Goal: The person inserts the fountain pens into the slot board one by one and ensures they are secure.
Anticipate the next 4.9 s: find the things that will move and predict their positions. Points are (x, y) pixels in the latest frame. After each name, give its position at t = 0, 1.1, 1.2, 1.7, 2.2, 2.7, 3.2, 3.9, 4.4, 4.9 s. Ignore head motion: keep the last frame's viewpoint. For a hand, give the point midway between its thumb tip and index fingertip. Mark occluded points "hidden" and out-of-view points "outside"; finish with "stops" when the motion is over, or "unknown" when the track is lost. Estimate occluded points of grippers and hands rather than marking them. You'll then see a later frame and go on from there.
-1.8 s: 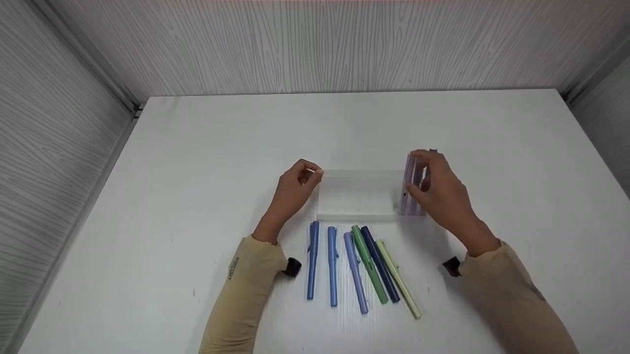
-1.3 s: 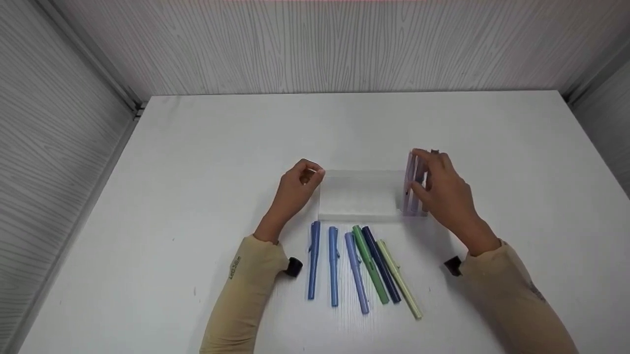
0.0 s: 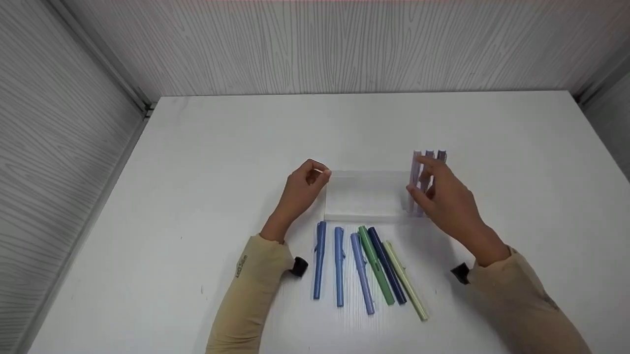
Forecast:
pale yellow-green fountain pen: (407, 280) (407, 280) (407, 280) (407, 280) (407, 280) (407, 280) (405, 278) (404, 260) (409, 249) (411, 229)
right hand: (408, 170) (392, 221) (390, 226) (389, 240) (389, 248) (390, 251) (391, 248) (393, 230) (400, 219) (406, 199)

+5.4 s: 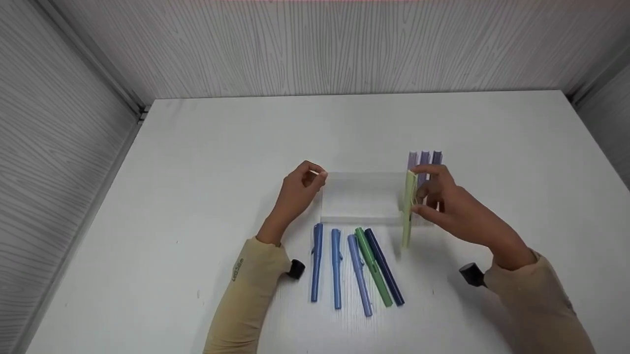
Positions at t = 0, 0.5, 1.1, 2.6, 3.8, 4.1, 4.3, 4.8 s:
pale yellow-green fountain pen: (408, 208) (409, 188) (407, 173) (400, 180) (398, 186) stops
right hand: (408, 184) (412, 165) (410, 151) (400, 160) (395, 166) stops

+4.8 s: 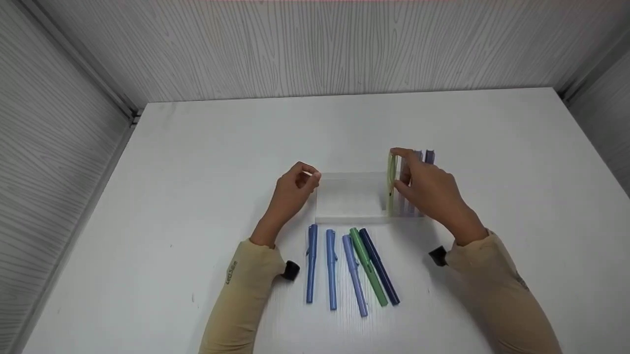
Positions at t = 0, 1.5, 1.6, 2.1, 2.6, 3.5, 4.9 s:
right hand: (389, 163) (377, 172) (374, 176) (371, 196) (369, 212) (364, 236) (365, 242)

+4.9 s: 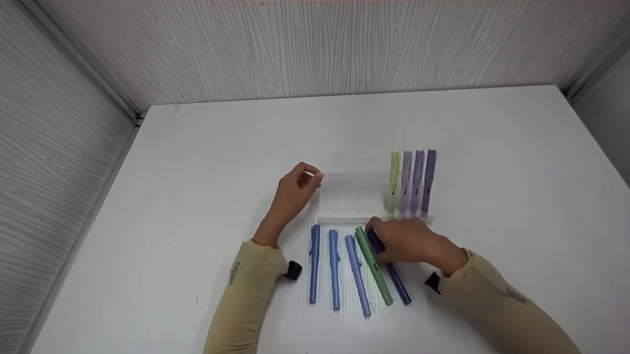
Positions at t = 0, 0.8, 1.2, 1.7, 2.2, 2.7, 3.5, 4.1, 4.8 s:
navy blue fountain pen: (389, 266) (394, 264) (392, 255) (384, 235) (379, 213) (384, 193) (385, 180) (383, 182) (382, 188)
right hand: (368, 242) (371, 239) (370, 229) (368, 208) (371, 188) (381, 172) (385, 163) (384, 164) (378, 172)

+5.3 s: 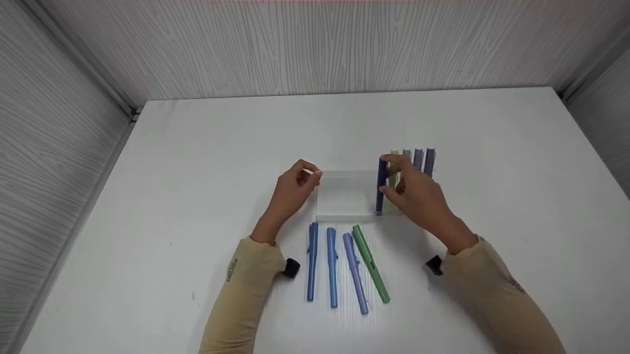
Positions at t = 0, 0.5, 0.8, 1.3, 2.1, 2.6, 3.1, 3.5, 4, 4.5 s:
right hand: (378, 169) (378, 167) (378, 165) (379, 163) (377, 165) (372, 175) (365, 192) (360, 209) (353, 230) (352, 237)

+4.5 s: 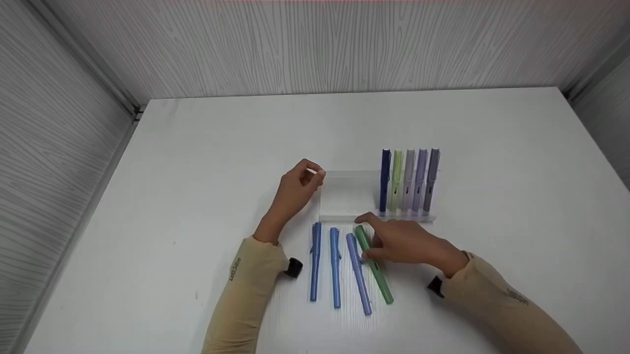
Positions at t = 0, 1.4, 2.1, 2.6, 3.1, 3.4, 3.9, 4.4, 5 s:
green fountain pen: (374, 265) (381, 246) (378, 222) (379, 207) (379, 192) (379, 187) (377, 185) (375, 188) (373, 191)
right hand: (355, 237) (362, 217) (368, 198) (374, 187) (378, 173) (379, 168) (377, 167) (375, 169) (373, 172)

